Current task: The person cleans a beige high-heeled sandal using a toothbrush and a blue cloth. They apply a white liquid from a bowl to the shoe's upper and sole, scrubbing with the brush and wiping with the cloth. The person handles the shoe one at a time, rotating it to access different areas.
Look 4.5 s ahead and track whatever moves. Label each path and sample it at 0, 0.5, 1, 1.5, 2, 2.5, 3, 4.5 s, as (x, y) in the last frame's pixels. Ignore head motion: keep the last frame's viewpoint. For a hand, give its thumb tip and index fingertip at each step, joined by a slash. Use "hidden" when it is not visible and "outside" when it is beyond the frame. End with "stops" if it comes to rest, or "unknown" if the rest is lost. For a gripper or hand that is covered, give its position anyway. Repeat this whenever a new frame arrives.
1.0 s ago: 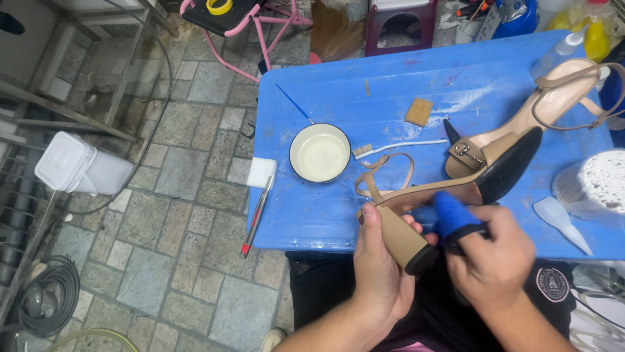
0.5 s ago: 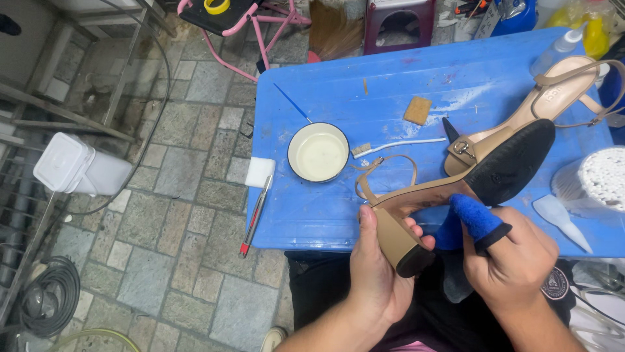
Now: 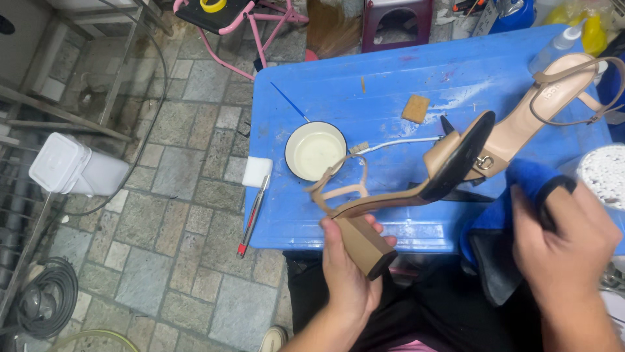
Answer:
beige high-heeled sandal: (405, 196) (405, 229) (422, 245) (400, 232) (444, 256) (442, 260) (462, 213) (411, 135)
blue and grey cloth: (508, 220) (497, 205) stops
left hand: (320, 223)/(360, 215) (355, 302)/(311, 244) (319, 250)/(353, 208) (306, 179)/(346, 163) (402, 185)/(413, 196) (415, 172)/(395, 190) outside/(453, 256) (396, 125)/(404, 114)
right hand: (515, 190)/(521, 173) (503, 204)/(528, 208) (492, 236)/(479, 207) (440, 264)/(422, 234) (451, 264)/(413, 257) (459, 245)/(417, 256) (509, 186)/(421, 183) (549, 134)/(579, 118)

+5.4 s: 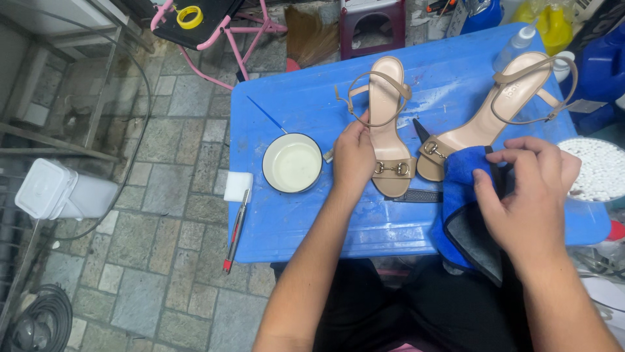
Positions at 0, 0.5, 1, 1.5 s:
blue and grey cloth: (471, 210) (480, 191) stops
left hand: (365, 130)/(371, 109) (364, 143)/(373, 109) (361, 151)/(371, 118) (349, 171)/(354, 148)
right hand: (480, 177)/(496, 166) (428, 196)/(439, 173) (389, 202)/(394, 165) (396, 210)/(400, 170)

